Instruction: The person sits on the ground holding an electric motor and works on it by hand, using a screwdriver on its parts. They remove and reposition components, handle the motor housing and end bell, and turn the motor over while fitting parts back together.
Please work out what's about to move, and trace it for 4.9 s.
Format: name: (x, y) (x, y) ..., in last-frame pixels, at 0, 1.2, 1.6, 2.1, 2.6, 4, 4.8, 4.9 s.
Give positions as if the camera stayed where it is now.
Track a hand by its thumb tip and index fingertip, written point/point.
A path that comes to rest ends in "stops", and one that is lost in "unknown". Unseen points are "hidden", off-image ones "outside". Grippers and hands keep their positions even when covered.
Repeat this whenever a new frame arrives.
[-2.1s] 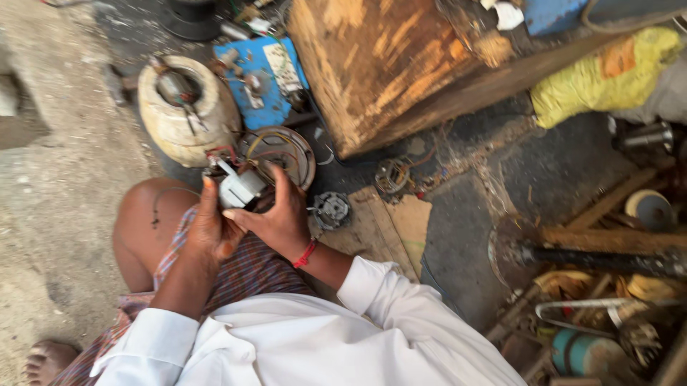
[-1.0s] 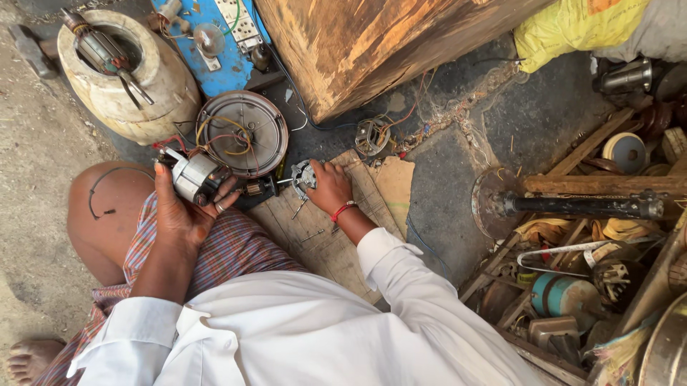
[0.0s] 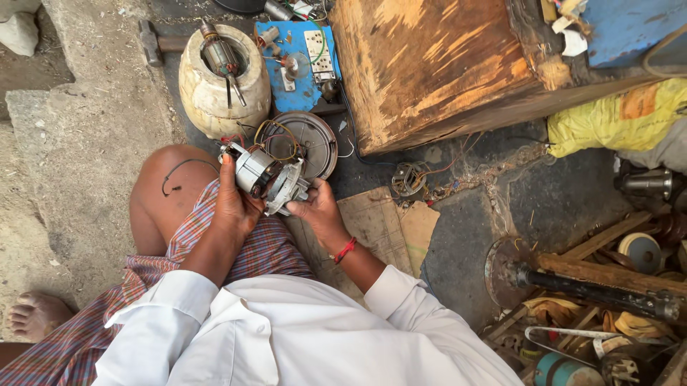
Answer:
grey metal end bell: (286, 188) (280, 178) (290, 177) (357, 204) stops
motor rotor with black fan: (295, 201) (295, 201) (295, 201) (295, 201) (295, 200) (285, 195) (274, 192) (278, 191)
left hand: (223, 156)/(254, 151) (226, 153)/(254, 150) (226, 155)/(253, 150) (218, 162)/(256, 156) (215, 159)/(259, 158) (207, 156)/(248, 147) (215, 167)/(249, 152) (222, 167)/(251, 154)
right hand: (293, 206)/(303, 179) (291, 181)/(298, 175) (303, 180)/(311, 173) (350, 211)/(369, 194) (316, 205)/(317, 197) (310, 212)/(306, 219) (291, 207)/(283, 206) (291, 205)/(283, 204)

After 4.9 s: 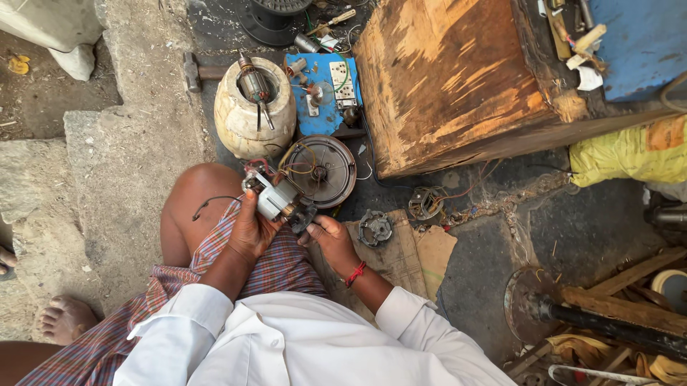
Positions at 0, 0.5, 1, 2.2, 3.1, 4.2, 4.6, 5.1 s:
silver motor stator housing with wires: (275, 197) (274, 197) (275, 197) (253, 207) (237, 213) (232, 215) (233, 217) (236, 220)
motor rotor with black fan: (298, 212) (296, 213) (298, 213) (284, 230) (272, 238) (265, 243) stops
left hand: (248, 188)/(275, 176) (243, 187)/(273, 178) (246, 186)/(277, 177) (211, 218)/(269, 182) (174, 217)/(255, 175) (159, 226)/(261, 177) (161, 230)/(262, 178) (176, 234)/(263, 176)
right hand: (310, 227)/(302, 224) (310, 225)/(302, 224) (310, 223)/(303, 222) (291, 244)/(288, 240) (276, 249)/(274, 245) stops

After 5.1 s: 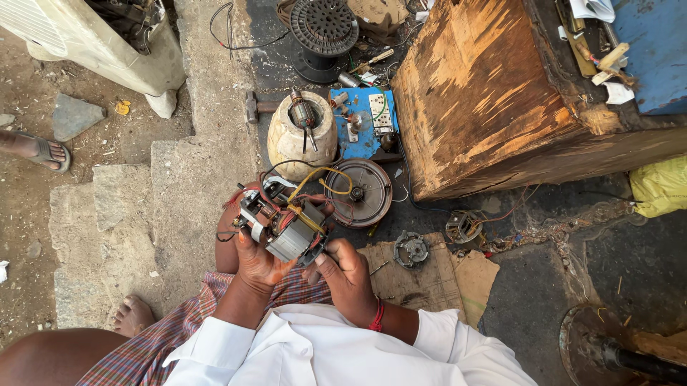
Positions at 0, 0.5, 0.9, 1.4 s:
silver motor stator housing with wires: (286, 226) (287, 223) (299, 219) (314, 208)
motor rotor with black fan: (311, 251) (313, 248) (325, 247) (336, 238)
left hand: (238, 233)/(309, 191) (241, 230)/(295, 185) (261, 227)/(293, 186) (295, 219)/(309, 185)
right hand: (319, 255)/(318, 258) (321, 251)/(317, 253) (333, 249)/(327, 252) (348, 238)/(340, 199)

